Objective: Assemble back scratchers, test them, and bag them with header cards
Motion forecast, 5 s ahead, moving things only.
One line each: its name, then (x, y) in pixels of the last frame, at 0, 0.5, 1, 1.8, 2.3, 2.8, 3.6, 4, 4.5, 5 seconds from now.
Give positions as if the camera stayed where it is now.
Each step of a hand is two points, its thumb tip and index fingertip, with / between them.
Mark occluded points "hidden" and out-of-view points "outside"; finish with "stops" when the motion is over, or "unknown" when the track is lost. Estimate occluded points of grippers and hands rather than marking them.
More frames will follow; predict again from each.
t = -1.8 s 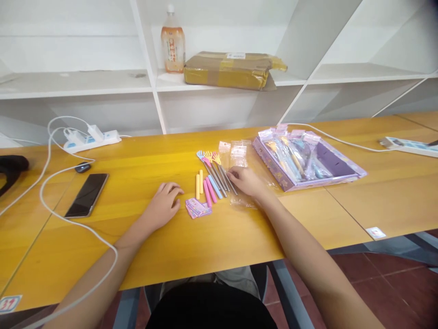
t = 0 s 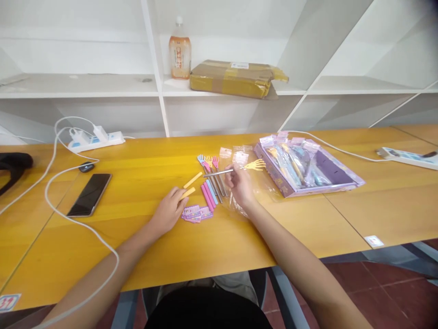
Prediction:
yellow claw with telescopic metal rod: (235, 170) (225, 179) (222, 183) (214, 187) (206, 197) (205, 193) (198, 196) (195, 198) (218, 217) (217, 227)
yellow handle sleeve: (186, 194) (190, 197) (191, 199) (188, 201) (188, 206) (186, 201) hidden hidden hidden hidden
left hand: (188, 197)/(191, 193) (190, 199)/(195, 195) (190, 200)/(195, 198) (188, 201)/(190, 203) (187, 203)/(188, 207) (191, 200)/(191, 201) (189, 202)/(195, 196) (178, 211)/(188, 205) (113, 242)/(134, 233) (127, 244)/(136, 235)
right hand: (235, 163)/(227, 170) (224, 173)/(220, 180) (216, 181)/(208, 189) (225, 175)/(212, 185) (212, 190)/(198, 200) (209, 188)/(206, 190) (206, 194)/(203, 193) (213, 191)/(213, 196) (297, 197)/(294, 200) (296, 217)/(293, 217)

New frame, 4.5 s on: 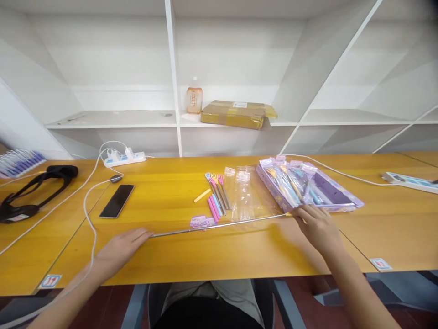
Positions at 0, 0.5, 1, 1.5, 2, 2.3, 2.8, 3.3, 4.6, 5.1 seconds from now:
yellow claw with telescopic metal rod: (223, 225) (222, 234) (218, 232) (207, 247) (208, 246) (212, 237) (215, 236) (214, 237) (209, 246) (213, 237)
yellow handle sleeve: hidden hidden (150, 240) (180, 247) (180, 247) (168, 239) (147, 237) (125, 236) (181, 247) (155, 240)
left hand: (136, 238)/(152, 232) (147, 239)/(154, 234) (163, 242)/(174, 235) (199, 249)/(202, 248) (203, 247)/(201, 248) (187, 240)/(187, 240) (147, 238)/(148, 236) (146, 238)/(145, 236) (204, 247)/(201, 248) (173, 240)/(173, 239)
right hand: (294, 211)/(292, 214) (295, 230)/(294, 231) (267, 226)/(262, 226) (218, 245)/(215, 248) (216, 246)/(214, 245) (234, 238)/(229, 237) (291, 238)/(285, 233) (287, 238)/(283, 235) (221, 244)/(218, 247) (257, 237)/(251, 236)

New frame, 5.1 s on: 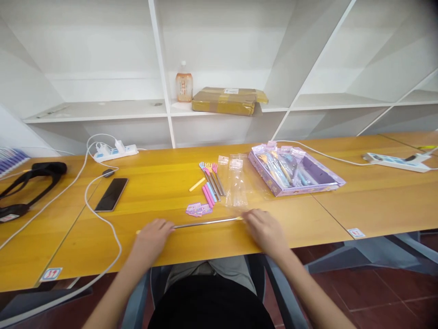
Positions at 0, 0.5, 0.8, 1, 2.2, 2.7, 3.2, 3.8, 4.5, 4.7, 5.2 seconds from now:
yellow claw with telescopic metal rod: (208, 223) (214, 221) (215, 223) (216, 223) (193, 188) (190, 187) (193, 179) (198, 183) (206, 183) (224, 171) (190, 200)
yellow handle sleeve: (152, 230) (127, 232) (129, 233) (127, 236) (180, 194) (180, 192) (188, 190) (198, 190) (211, 190) (215, 190) hidden
clear plastic bag: (237, 181) (237, 181) (237, 181) (237, 181) (236, 182) (237, 182) (214, 181) (202, 179) (208, 180) (177, 165) (156, 167)
left hand: (170, 229)/(170, 228) (141, 234)/(140, 227) (139, 234)/(141, 230) (137, 235)/(140, 232) (182, 194)/(185, 193) (182, 194)/(184, 191) (187, 193)/(193, 197) (199, 205)/(199, 209) (203, 213)/(199, 217) (189, 195)/(187, 198) (174, 184)/(173, 187)
right hand: (249, 219)/(243, 219) (283, 213)/(282, 211) (286, 215)/(285, 214) (289, 214)/(288, 214) (236, 170)/(237, 173) (243, 174)/(246, 169) (217, 172)/(218, 172) (212, 177)/(219, 180) (198, 189)/(199, 192) (221, 173)/(218, 178) (194, 202)/(193, 211)

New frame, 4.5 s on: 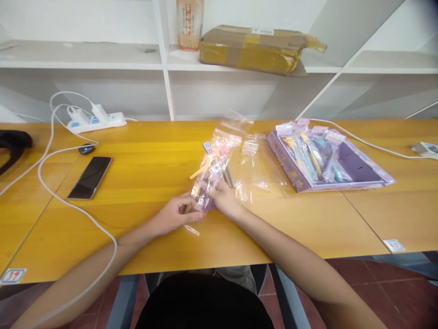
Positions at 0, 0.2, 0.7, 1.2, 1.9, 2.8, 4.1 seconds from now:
yellow claw with telescopic metal rod: (211, 174) (239, 158) (187, 196) (191, 191) (190, 190) (157, 166) (183, 161)
yellow handle sleeve: (217, 183) (223, 183) hidden hidden hidden (185, 185) (189, 184)
clear plastic bag: (214, 169) (170, 145) (139, 147) (139, 151) (161, 163) (138, 154) (184, 170)
left hand: (204, 215)/(199, 218) (186, 189)/(184, 192) (166, 173)/(164, 175) (167, 173)/(171, 172) (172, 178)/(177, 175) (164, 171)/(169, 173) (187, 193)/(197, 200)
right hand: (199, 183)/(200, 183) (234, 162)/(229, 167) (193, 201)/(190, 210) (196, 194)/(203, 206) (197, 193)/(209, 209) (199, 199)/(195, 191) (195, 202)/(198, 199)

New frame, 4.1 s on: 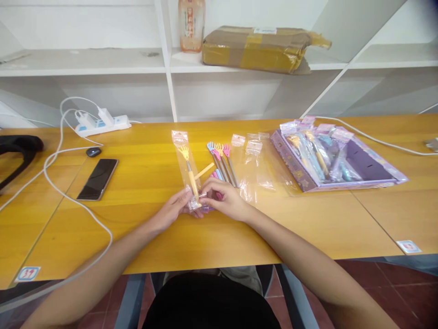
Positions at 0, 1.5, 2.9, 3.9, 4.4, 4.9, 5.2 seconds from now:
yellow claw with telescopic metal rod: (188, 162) (188, 163) (192, 231) (196, 237) (195, 237) (199, 226) (198, 226)
yellow handle sleeve: (194, 185) (196, 194) (193, 272) (194, 279) (193, 279) (198, 268) (199, 267)
clear plastic bag: (188, 171) (189, 169) (195, 252) (197, 256) (197, 256) (201, 247) (200, 247)
purple header card: hidden hidden (210, 178) (198, 188) (197, 195) (197, 189) (197, 189)
left hand: (191, 193)/(201, 200) (199, 202)/(202, 206) (186, 182)/(190, 193) (200, 201)/(203, 193) (200, 201)/(203, 192) (201, 208)/(193, 182) (201, 207)/(198, 183)
right hand: (200, 202)/(203, 199) (201, 201)/(204, 199) (214, 180)/(217, 184) (207, 186)/(204, 184) (207, 192)/(200, 192) (209, 187)/(200, 181) (209, 187)/(199, 181)

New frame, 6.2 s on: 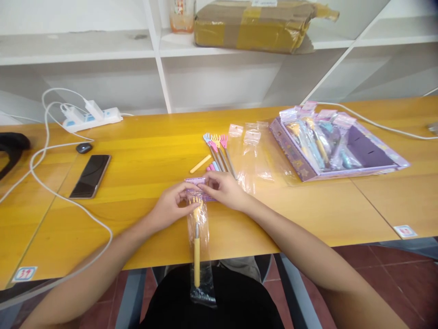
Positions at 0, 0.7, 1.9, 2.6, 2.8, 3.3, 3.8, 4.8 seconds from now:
yellow claw with telescopic metal rod: (197, 223) (185, 195) (311, 133) hidden hidden hidden hidden hidden
yellow handle sleeve: (197, 262) (197, 225) (316, 158) hidden hidden hidden hidden hidden
clear plastic bag: (199, 243) (189, 203) (312, 145) hidden hidden hidden hidden hidden
purple header card: (196, 184) (166, 161) (304, 111) hidden hidden hidden hidden hidden
pink claw with telescopic metal rod: (219, 159) (219, 159) (219, 159) (219, 159) (224, 160) (226, 157) (216, 167) hidden
pink handle sleeve: hidden (212, 179) (212, 179) (212, 179) (212, 179) (212, 179) (204, 180) (184, 183)
left hand: (200, 204)/(199, 192) (178, 178)/(170, 159) (173, 174)/(175, 162) (188, 189)/(194, 172) (188, 189)/(196, 175) (199, 198)/(209, 190) (195, 193)/(203, 184) (186, 182)/(191, 186)
right hand: (199, 186)/(207, 190) (195, 220)/(197, 216) (325, 137)/(333, 140) (220, 159)/(223, 161) (216, 163)/(221, 163) (221, 161)/(224, 164) (210, 175)/(215, 177) unknown

